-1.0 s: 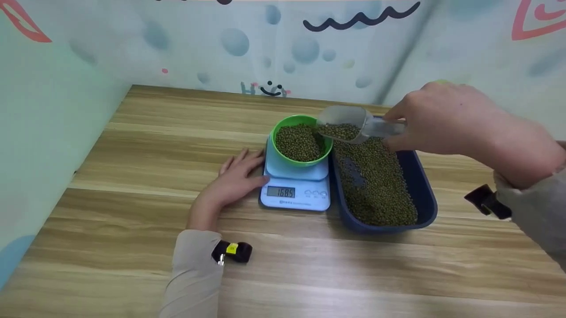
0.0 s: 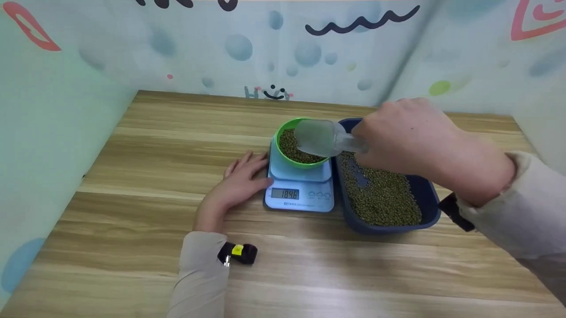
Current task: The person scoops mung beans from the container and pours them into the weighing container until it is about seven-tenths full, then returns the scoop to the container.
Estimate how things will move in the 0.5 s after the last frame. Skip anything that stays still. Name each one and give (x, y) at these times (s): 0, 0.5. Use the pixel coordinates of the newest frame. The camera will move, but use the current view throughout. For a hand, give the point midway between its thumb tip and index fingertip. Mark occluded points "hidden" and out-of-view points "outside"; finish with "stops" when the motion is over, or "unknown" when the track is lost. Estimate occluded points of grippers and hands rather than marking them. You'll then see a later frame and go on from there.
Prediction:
clear plastic scoop: (334, 140) (350, 134)
right hand: (372, 144) (387, 149)

